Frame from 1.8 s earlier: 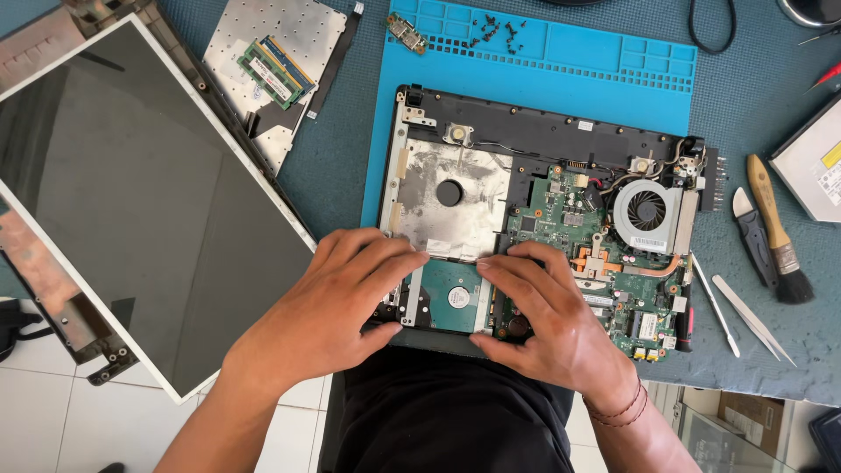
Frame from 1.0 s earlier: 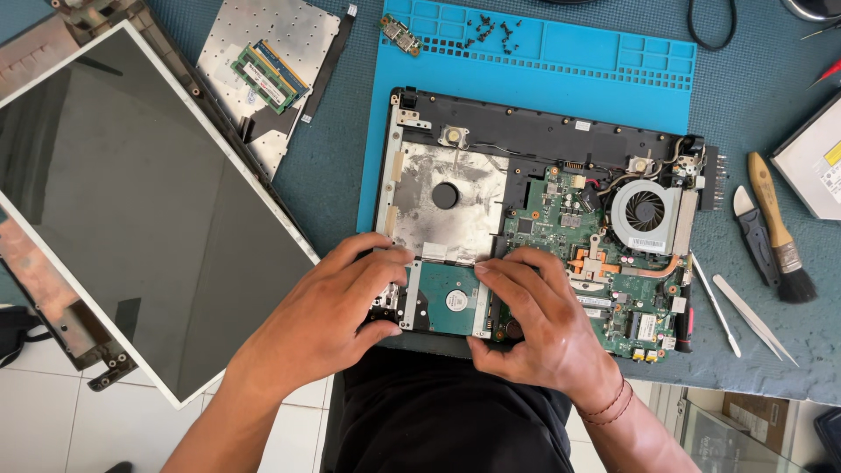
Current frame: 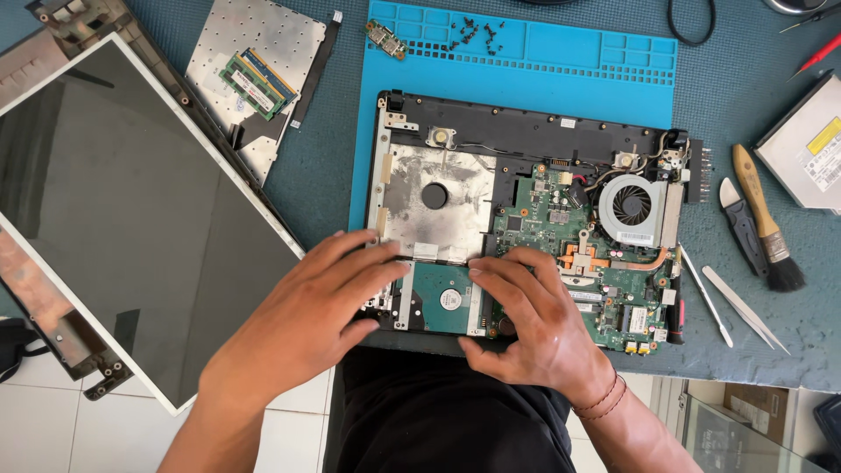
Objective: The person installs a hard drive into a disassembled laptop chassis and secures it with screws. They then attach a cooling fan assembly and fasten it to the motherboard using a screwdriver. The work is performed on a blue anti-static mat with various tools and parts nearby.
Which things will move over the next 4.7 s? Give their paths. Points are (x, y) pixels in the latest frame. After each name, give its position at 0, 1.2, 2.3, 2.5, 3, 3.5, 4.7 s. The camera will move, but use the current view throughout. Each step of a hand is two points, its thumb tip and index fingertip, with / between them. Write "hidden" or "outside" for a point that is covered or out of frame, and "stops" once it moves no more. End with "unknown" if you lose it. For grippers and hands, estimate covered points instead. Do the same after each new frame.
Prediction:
silver optical disc drive: (807, 147) (807, 147) (807, 147) (807, 147) (807, 147) (797, 155) (407, 197)
left hand: (373, 325)/(406, 267) (391, 326)/(414, 268) (447, 334)/(440, 299) (486, 334)/(469, 287) (817, 187)/(811, 147) (796, 136)/(804, 103) (327, 242)/(297, 156)
right hand: (459, 333)/(473, 274) (471, 332)/(482, 269) (633, 339)/(668, 279) (674, 322)/(689, 263) outside outside (635, 240)/(589, 162)

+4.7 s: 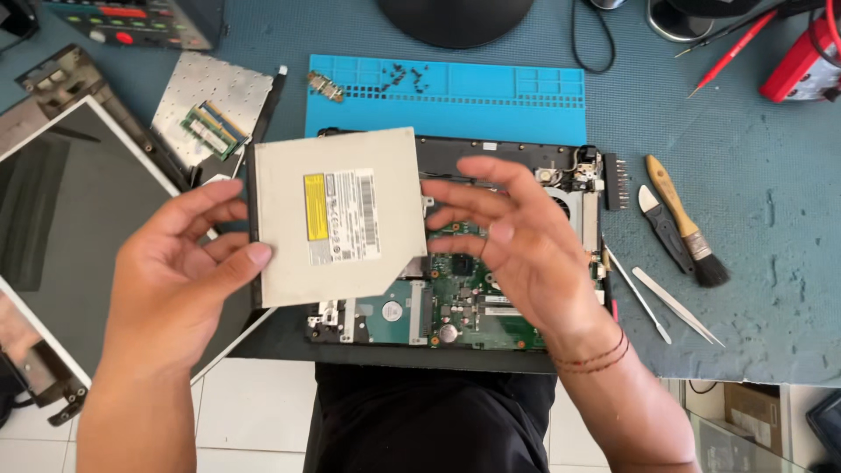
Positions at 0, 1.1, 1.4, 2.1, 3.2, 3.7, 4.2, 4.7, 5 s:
silver optical disc drive: (338, 215) (339, 225) (358, 228) (356, 230) (329, 206) (336, 222) (343, 224) (359, 224) (367, 224)
left hand: (264, 255)/(237, 186) (282, 245)/(265, 188) (300, 242)/(291, 190) (283, 239)/(286, 206) (279, 227)/(255, 186) (299, 238)/(271, 207) (299, 238)/(267, 198) (319, 244)/(293, 200) (330, 242)/(303, 200)
right hand: (495, 227)/(462, 171) (426, 263)/(429, 206) (446, 246)/(439, 204) (433, 239)/(407, 237) (376, 207)/(380, 166) (377, 213)/(377, 178) (396, 210)/(386, 187) (414, 208)/(405, 189) (422, 203)/(414, 188)

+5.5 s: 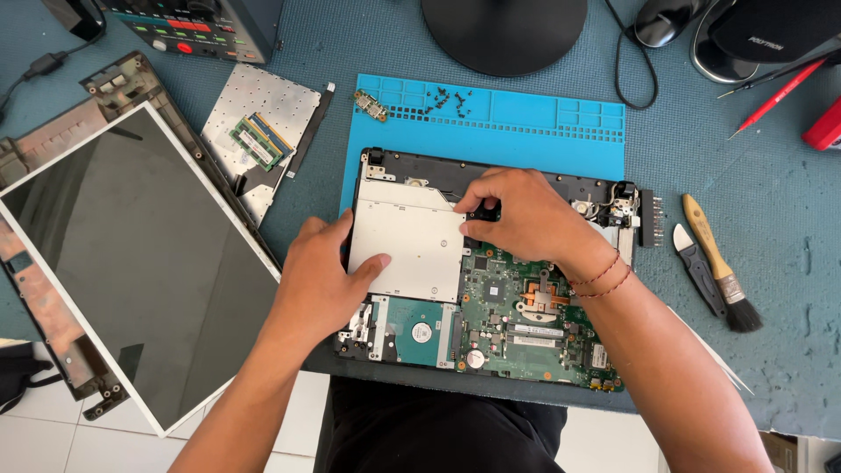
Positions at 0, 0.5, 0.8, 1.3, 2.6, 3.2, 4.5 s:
black and red screwdriver with brass collar: (639, 313) (639, 313) (639, 313) (639, 313) (639, 313) (639, 313) (680, 332)
left hand: (379, 259)/(346, 216) (412, 273)/(353, 217) (408, 271)/(356, 221) (392, 276)/(344, 241) (382, 257)/(348, 231) (460, 332)/(463, 308) (488, 347)/(480, 325)
right hand: (467, 226)/(461, 213) (470, 228)/(461, 214) (468, 229)/(462, 215) (493, 253)/(485, 232) (537, 308)/(539, 297) (628, 334)/(635, 317) (651, 328)/(654, 315)

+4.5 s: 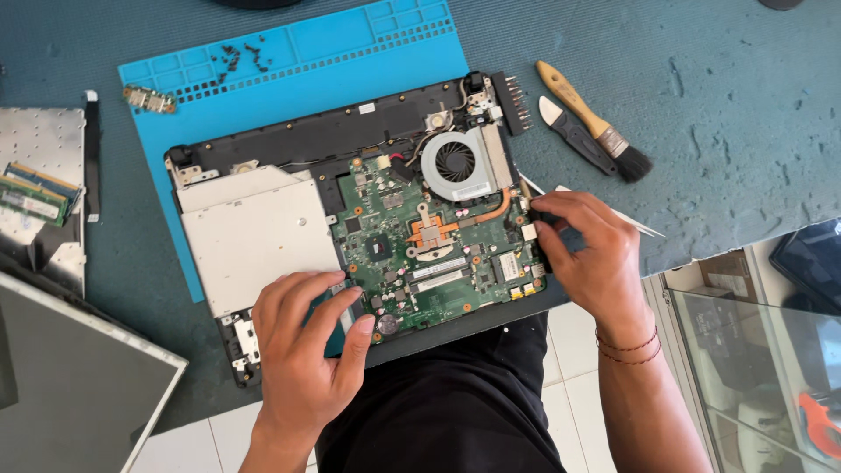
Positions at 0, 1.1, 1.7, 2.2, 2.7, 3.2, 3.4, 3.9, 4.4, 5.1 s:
black and red screwdriver with brass collar: (539, 217) (542, 225) (543, 204) (539, 202) (541, 203) (543, 209) (550, 212) (550, 207) (569, 204) (549, 182)
thin metal spudger: (532, 185) (532, 185) (532, 185) (532, 185) (532, 185) (532, 185) (532, 185) (528, 132) (562, 149) (528, 153)
left hand: (367, 316)/(361, 293) (389, 294)/(383, 277) (415, 276)/(405, 258) (456, 248)/(444, 231) (456, 253)/(448, 234) (410, 212)/(414, 217) (398, 224)/(402, 223) (418, 244)/(415, 234) (424, 261)/(420, 245) (418, 254)/(410, 238)
right hand: (540, 219)/(536, 205) (546, 225)/(531, 189) (551, 214)/(537, 183) (530, 201)/(533, 183) (540, 193)/(541, 184) (531, 177)/(548, 188) (537, 173)/(553, 184) (547, 169)/(561, 179) (567, 172)/(562, 170) (533, 178)/(532, 154)

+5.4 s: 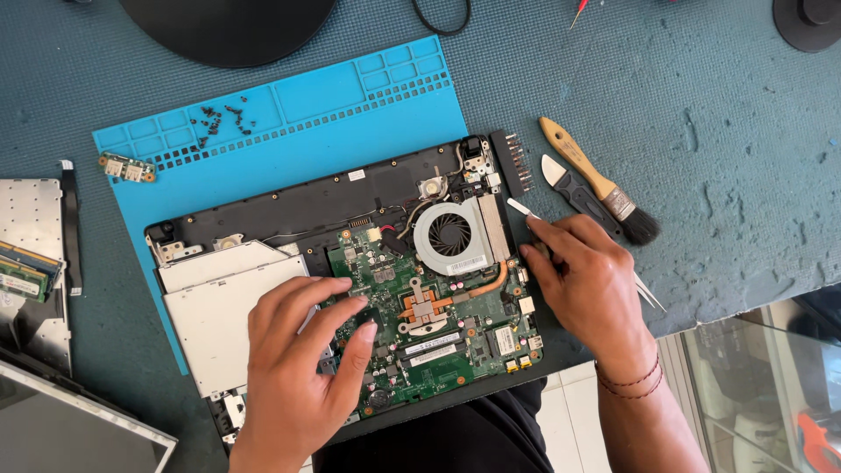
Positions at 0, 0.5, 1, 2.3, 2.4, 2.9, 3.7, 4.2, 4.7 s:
left hand: (367, 329)/(365, 303) (379, 321)/(373, 295) (387, 323)/(383, 289) (408, 319)/(397, 279) (408, 320)/(397, 279) (410, 329)/(401, 282) (402, 347)/(397, 296) (400, 356)/(392, 309) (360, 363)/(351, 321)
right hand: (529, 245)/(530, 220) (529, 243)/(531, 228) (537, 241)/(531, 224) (534, 225)/(525, 197) (503, 238)/(499, 185) (497, 219)/(488, 170) (478, 237)/(474, 181) (490, 302)/(476, 279) (496, 322)/(498, 288)

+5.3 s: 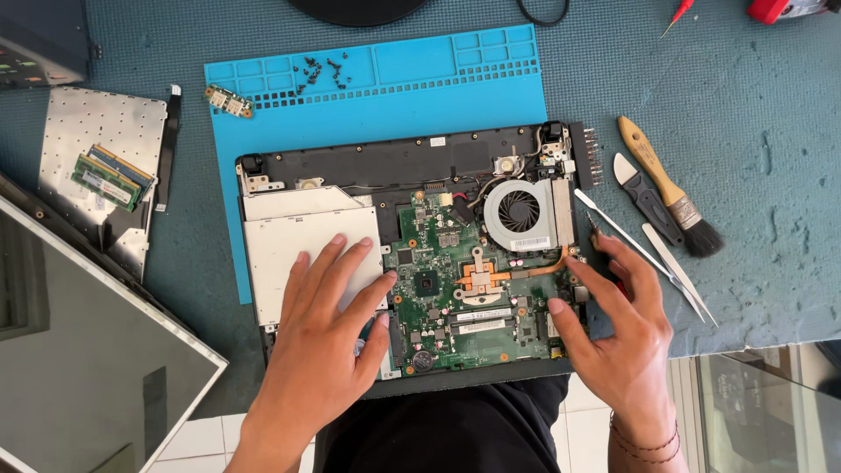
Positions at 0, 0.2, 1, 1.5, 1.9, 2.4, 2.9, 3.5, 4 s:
black and red screwdriver with brass collar: (608, 258) (608, 258) (618, 269) (689, 282) (638, 288) (623, 288) (612, 290) (546, 396) (515, 386)
left hand: (384, 313)/(395, 277) (385, 316)/(396, 277) (393, 320)/(398, 278) (425, 326)/(428, 286) (430, 323)/(427, 282) (416, 320)/(421, 282) (422, 324)/(427, 287) (508, 384)/(505, 374) (502, 383)/(504, 374)
right hand: (558, 299)/(571, 261) (557, 304)/(571, 273) (625, 273)/(622, 258) (699, 288)/(700, 268) (645, 289)/(643, 264) (645, 295)/(626, 258) (636, 299)/(613, 262) (558, 403)/(528, 375) (503, 389)/(495, 363)

